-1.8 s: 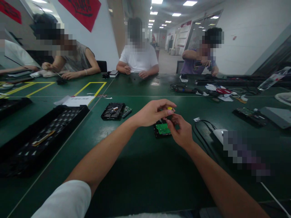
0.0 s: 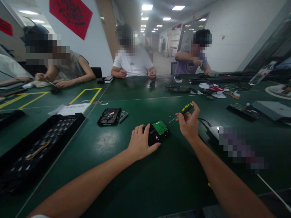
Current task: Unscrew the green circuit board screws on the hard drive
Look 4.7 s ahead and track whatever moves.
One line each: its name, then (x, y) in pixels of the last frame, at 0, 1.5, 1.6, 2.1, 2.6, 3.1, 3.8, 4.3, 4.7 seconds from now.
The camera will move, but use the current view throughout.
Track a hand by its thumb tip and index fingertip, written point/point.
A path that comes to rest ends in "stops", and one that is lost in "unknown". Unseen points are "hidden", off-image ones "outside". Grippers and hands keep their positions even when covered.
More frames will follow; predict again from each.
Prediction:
yellow and black screwdriver: (184, 111) (173, 115) stops
left hand: (159, 143)/(151, 124) (166, 156)/(163, 130) stops
right hand: (179, 114)/(191, 102) (169, 119)/(176, 106) (169, 119)/(176, 106) (169, 119)/(176, 106) (168, 119)/(174, 105) (167, 119)/(173, 106) (168, 118)/(172, 107) (169, 118)/(171, 107) (170, 118)/(171, 107)

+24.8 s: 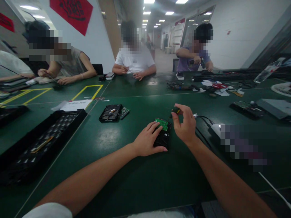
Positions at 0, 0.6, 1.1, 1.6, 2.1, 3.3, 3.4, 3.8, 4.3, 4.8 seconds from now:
right hand: (173, 114)/(175, 105) (172, 115)/(174, 103) (173, 114)/(175, 103) (171, 115)/(174, 103) (169, 115)/(173, 103) (171, 116)/(173, 101) (169, 117)/(173, 102) stops

